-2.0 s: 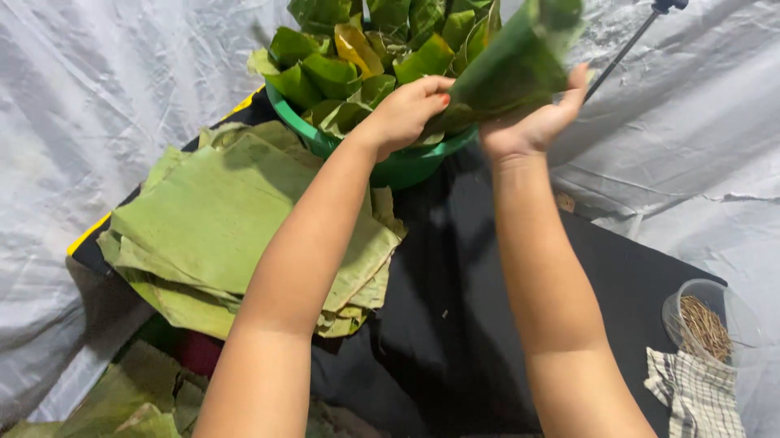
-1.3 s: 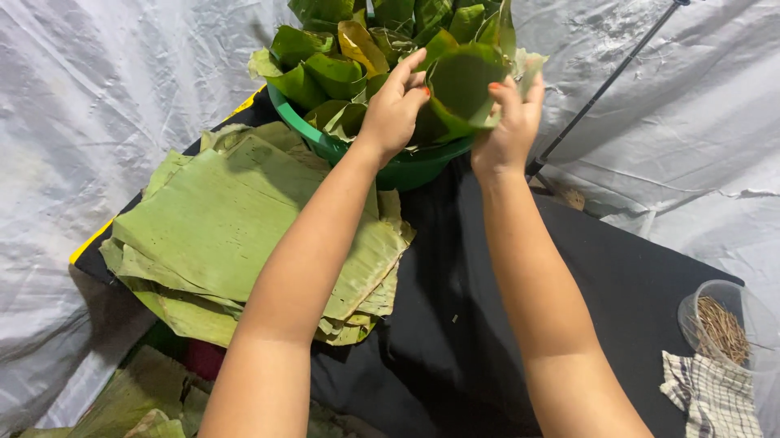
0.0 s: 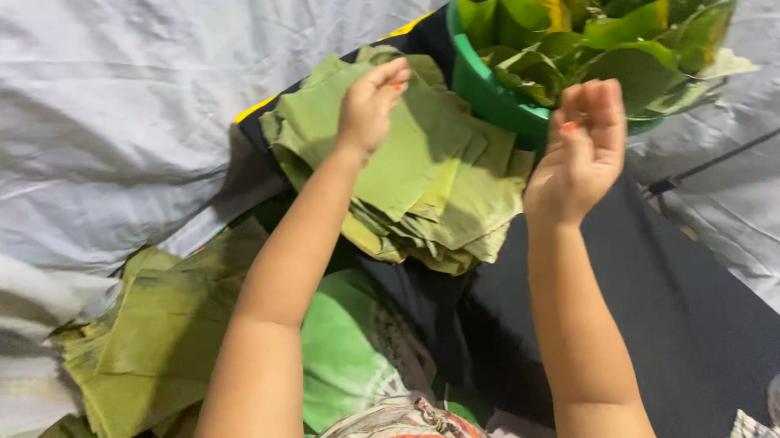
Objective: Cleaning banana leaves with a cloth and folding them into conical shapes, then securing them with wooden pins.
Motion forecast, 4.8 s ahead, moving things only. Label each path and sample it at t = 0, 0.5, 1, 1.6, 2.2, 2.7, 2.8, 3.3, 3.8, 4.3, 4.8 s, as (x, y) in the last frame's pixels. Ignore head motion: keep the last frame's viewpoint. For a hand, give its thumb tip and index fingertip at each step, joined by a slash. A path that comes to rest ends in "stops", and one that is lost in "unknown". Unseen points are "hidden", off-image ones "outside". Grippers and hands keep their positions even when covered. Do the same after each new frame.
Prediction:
rectangular banana leaf sheet: (392, 144) (392, 144) (364, 138) (369, 134) (510, 199) (645, 299) (644, 314) (651, 327) (651, 327) (649, 322) (636, 315)
white checked cloth: (752, 427) (752, 427) (752, 427) (752, 427) (752, 427) (752, 427) (752, 427) (752, 427) outside outside (676, 378)
left hand: (399, 86)/(402, 64) (296, 120)/(279, 101) (301, 144)/(307, 116) (308, 125)/(305, 114) (423, 171)/(427, 135) (551, 273)/(565, 243) (556, 284)/(569, 263) (558, 293)/(565, 290) (588, 295)/(573, 275) (570, 297)/(579, 293) (571, 309)/(577, 292)
right hand: (569, 126)/(610, 85) (421, 194)/(431, 160) (414, 190)/(409, 171) (437, 203)/(443, 180) (560, 287)/(578, 252) (687, 403)/(713, 373) (688, 414)/(711, 382) (720, 429)/(741, 415) outside (774, 422)/outside (632, 352)/(642, 331)

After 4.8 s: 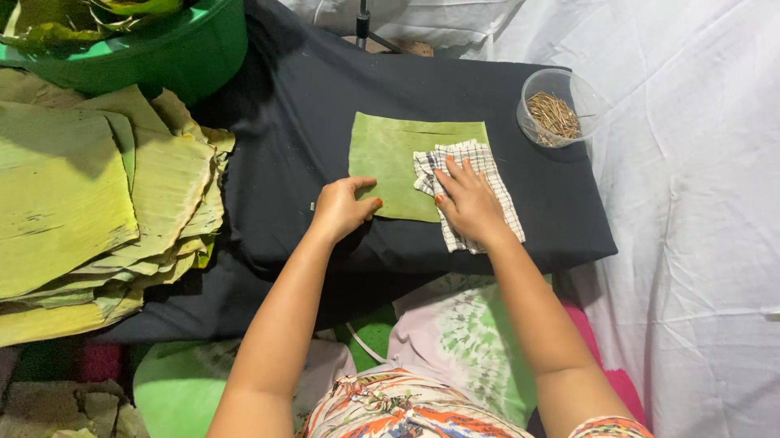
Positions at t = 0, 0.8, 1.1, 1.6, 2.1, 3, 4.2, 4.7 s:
rectangular banana leaf sheet: (418, 167) (421, 163) (423, 167) (429, 166) (421, 166) (421, 167) (422, 169) (434, 164)
white checked cloth: (467, 192) (488, 171) (501, 171) (410, 168) (467, 143) (478, 176) (467, 148) (529, 136)
right hand: (438, 196)/(436, 173) (459, 171)/(458, 147) (493, 164)/(488, 155) (391, 173)/(393, 146) (463, 138)/(458, 124) (476, 170)/(468, 156) (463, 142)/(455, 127) (551, 109)/(552, 99)

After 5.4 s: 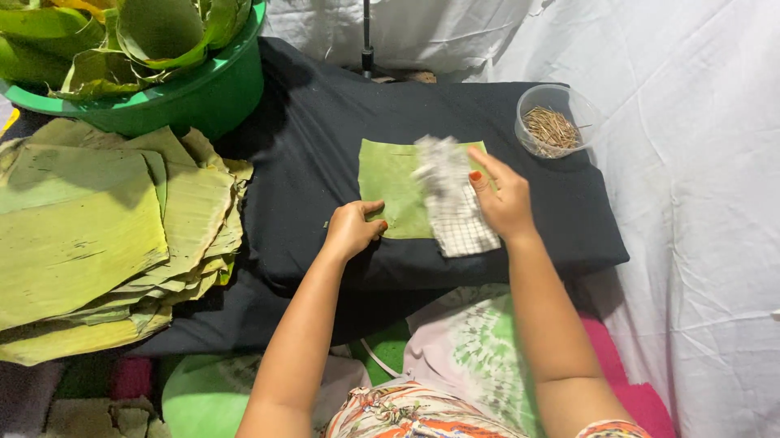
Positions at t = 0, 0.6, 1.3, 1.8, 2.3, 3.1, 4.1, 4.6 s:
white checked cloth: (453, 197) (439, 199) (421, 191) (346, 173) (429, 189) (355, 145) (361, 195) (435, 186)
left hand: (380, 229)/(380, 206) (378, 224)/(377, 204) (480, 213)/(464, 187) (365, 171)/(368, 157) (476, 204)/(466, 180) (363, 134)/(360, 119) (385, 192)/(384, 190) (482, 204)/(469, 179)
right hand: (472, 170)/(469, 151) (499, 203)/(498, 189) (502, 208)/(495, 195) stops

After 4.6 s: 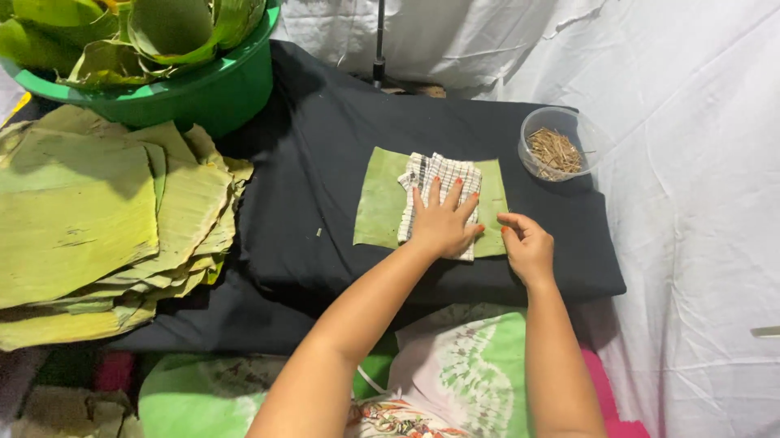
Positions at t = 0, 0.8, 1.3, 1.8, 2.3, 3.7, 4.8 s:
white checked cloth: (439, 203) (379, 151) (432, 183) (375, 161) (447, 216) (302, 174) (297, 199)
left hand: (485, 227)/(474, 199) (381, 142)/(386, 133) (473, 209)/(475, 182) (394, 167)/(394, 155) (481, 252)/(479, 217) (311, 181)/(303, 168) (357, 239)/(368, 224)
right hand: (505, 233)/(499, 218) (509, 233)/(502, 219) (509, 232)/(500, 220) (510, 234)/(501, 223) (514, 232)/(507, 221) (517, 234)/(511, 221) (513, 258)/(511, 235)

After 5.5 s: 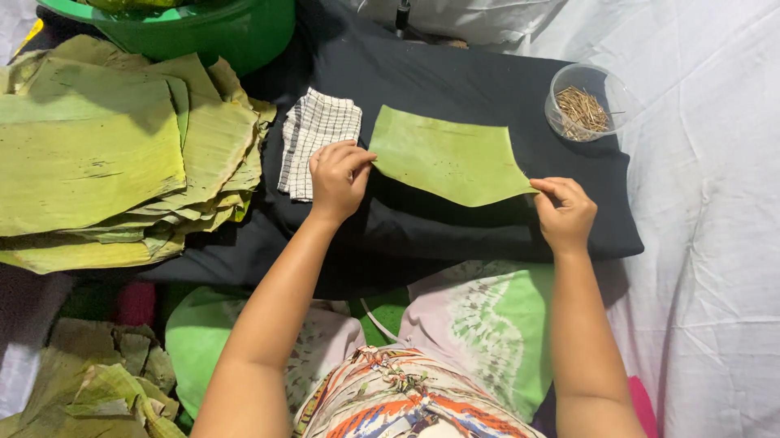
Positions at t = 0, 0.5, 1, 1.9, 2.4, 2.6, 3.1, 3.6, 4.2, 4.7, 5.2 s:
rectangular banana leaf sheet: (447, 157) (469, 158) (448, 149) stops
white checked cloth: (318, 142) (318, 142) (318, 142) (318, 142) (318, 142) (323, 136) (411, 148) (386, 140) (425, 117) (397, 107) (410, 130)
left hand: (370, 162)/(377, 158) (357, 131)/(360, 111) (366, 103)/(369, 88) (377, 105)/(373, 88) (351, 181)/(335, 150) (333, 160)/(327, 158) (448, 181)/(441, 160) (424, 160)/(419, 134) (447, 134)/(455, 112) (424, 120)/(426, 101) (439, 128)/(431, 107)
right hand: (539, 195)/(531, 184) (585, 162)/(588, 149) (536, 106)/(538, 94) (509, 154)/(506, 134) (511, 151)/(503, 138) (511, 151)/(503, 138) (510, 152)/(502, 141) (509, 152)/(498, 141) (509, 154)/(497, 142) (515, 154)/(498, 142) (515, 152)/(498, 140)

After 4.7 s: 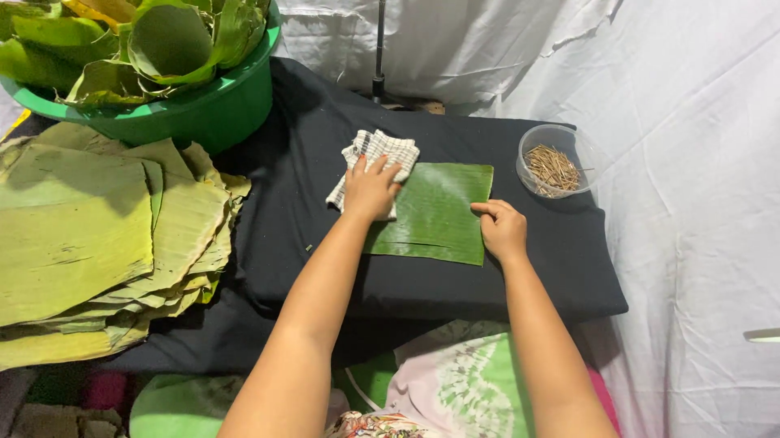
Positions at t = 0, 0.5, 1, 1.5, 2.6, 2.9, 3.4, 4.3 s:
white checked cloth: (373, 174) (383, 201) (356, 205) (394, 196) (359, 167) (384, 213) (377, 215) (453, 188)
left hand: (399, 186)/(401, 167) (411, 198)/(402, 178) (379, 216)/(375, 196) (431, 206)/(424, 182) (368, 178)/(360, 162) (360, 212)/(353, 187) (342, 233)/(342, 209) (339, 230)/(344, 205)
right hand: (488, 218)/(471, 208) (489, 217)/(471, 206) (488, 218)/(471, 206) (489, 218)/(472, 206) (489, 218)/(471, 208) (482, 214)/(475, 202) (371, 228)/(370, 208) (455, 201)/(454, 191)

